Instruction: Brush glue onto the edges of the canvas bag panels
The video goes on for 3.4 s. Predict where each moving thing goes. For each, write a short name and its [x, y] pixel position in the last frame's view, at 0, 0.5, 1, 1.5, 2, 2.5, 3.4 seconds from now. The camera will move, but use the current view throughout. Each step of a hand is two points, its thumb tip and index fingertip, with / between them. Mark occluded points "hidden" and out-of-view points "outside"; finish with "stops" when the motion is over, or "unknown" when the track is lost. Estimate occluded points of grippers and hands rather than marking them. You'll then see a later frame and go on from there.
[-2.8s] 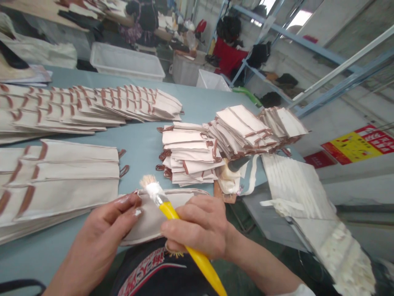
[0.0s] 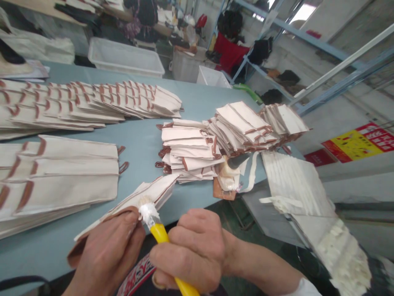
yellow-handled glue brush: [169, 251] [179, 247] [164, 252] [173, 252] [192, 258] [186, 268] [206, 227]
cream canvas panel with brown trim: [130, 212] [125, 216] [120, 219] [136, 204] [141, 211] [139, 214] [137, 220]
right hand: [128, 278]/[156, 258] [162, 261]/[160, 249] [134, 264]/[162, 254] [147, 269]/[158, 253] [169, 268]/[161, 262] [176, 271]/[162, 272] [218, 222]/[200, 231]

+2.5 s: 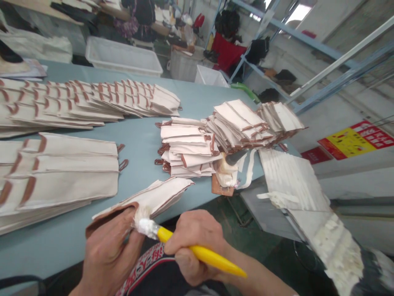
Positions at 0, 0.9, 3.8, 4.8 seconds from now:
yellow-handled glue brush: [186, 245] [204, 210] [196, 196] [172, 214]
cream canvas panel with brown trim: [140, 204] [138, 210] hidden [134, 199]
left hand: [134, 222]/[145, 215] [131, 230]/[141, 230] unknown
right hand: [176, 246]/[164, 250] [215, 205]/[199, 214] [227, 202]/[184, 197] [164, 224]/[157, 230]

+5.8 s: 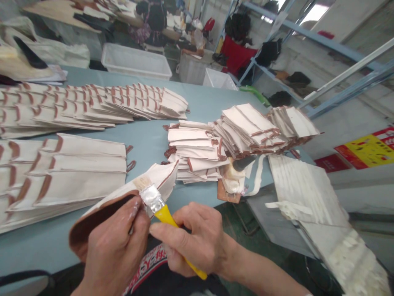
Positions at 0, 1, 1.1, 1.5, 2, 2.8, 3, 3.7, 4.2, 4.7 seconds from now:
yellow-handled glue brush: [171, 226] [174, 227] [172, 221] [176, 206] [204, 216] [191, 206] [196, 208] [195, 193] [208, 198] [192, 210]
cream canvas panel with brown trim: [130, 200] [136, 194] [140, 192] [152, 206] [144, 191] [144, 194] [144, 193] [165, 217] [162, 215] [160, 228]
left hand: [143, 209]/[148, 207] [152, 203]/[160, 202] [148, 202]/[156, 206] [151, 204]/[158, 204] [141, 213]/[150, 202] [139, 215]/[147, 210] [140, 212]/[148, 205] [161, 207]/[151, 205] [145, 203]/[144, 203] [149, 215]/[149, 207]
right hand: [169, 235]/[151, 230] [158, 227]/[151, 220] [161, 224]/[154, 219] [177, 221]/[174, 216] [198, 222]/[185, 220] [191, 198]/[180, 207] [192, 203]/[182, 213] [190, 190]/[183, 198] [202, 193]/[190, 200] [183, 206]/[174, 219]

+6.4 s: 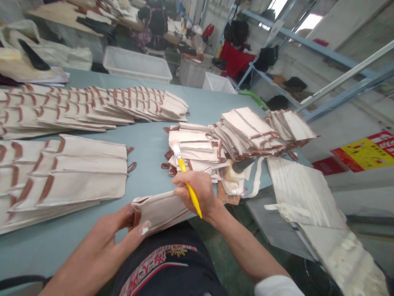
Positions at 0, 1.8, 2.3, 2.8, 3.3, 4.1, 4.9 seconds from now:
yellow-handled glue brush: [187, 178] [165, 208] [156, 214] [156, 212] [178, 212] [184, 185] [203, 201]
cream canvas panel with brown trim: [161, 212] [158, 212] [156, 202] [161, 205] [150, 223] [163, 227] [142, 192]
left hand: [148, 222]/[147, 224] [148, 213]/[135, 221] [139, 207]/[141, 200] [141, 208]/[139, 209] [130, 213]/[121, 224] [146, 217]/[145, 215] [142, 215]/[141, 232]
right hand: [172, 191]/[168, 187] [170, 213]/[157, 210] [154, 224]/[138, 222] [155, 223]/[135, 227] [186, 222]/[170, 220] [180, 181]/[171, 194] [200, 199]/[186, 205]

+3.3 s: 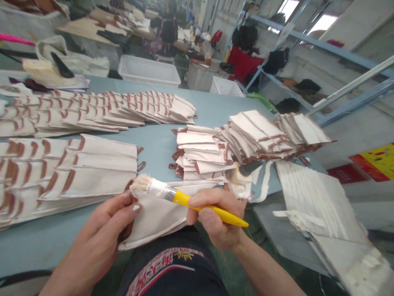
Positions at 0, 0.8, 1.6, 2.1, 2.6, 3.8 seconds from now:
yellow-handled glue brush: [190, 202] [196, 178] [213, 194] [179, 239] [214, 203] [195, 210]
cream canvas panel with brown trim: [161, 215] [173, 219] [154, 186] [162, 189] [163, 180] [164, 188]
left hand: [144, 204]/[135, 214] [159, 209]/[157, 208] [153, 208]/[153, 223] [161, 203]/[167, 216] [148, 203]/[149, 220] [149, 214]/[155, 224]
right hand: [198, 211]/[182, 209] [193, 172]/[183, 186] [211, 191]/[197, 196] [135, 269]/[173, 255] [204, 215]/[189, 208] [205, 203]/[190, 209]

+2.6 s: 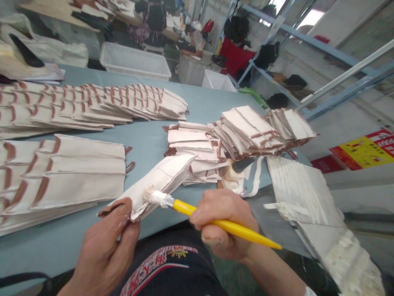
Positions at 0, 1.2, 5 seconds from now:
yellow-handled glue brush: [206, 218] [186, 222] hidden
cream canvas panel with brown trim: [151, 187] [152, 196] [101, 138]
left hand: [133, 215]/[134, 236] [136, 227]/[142, 238] [89, 127]/[89, 115]
right hand: [195, 236]/[178, 225] [197, 216]/[180, 220] unknown

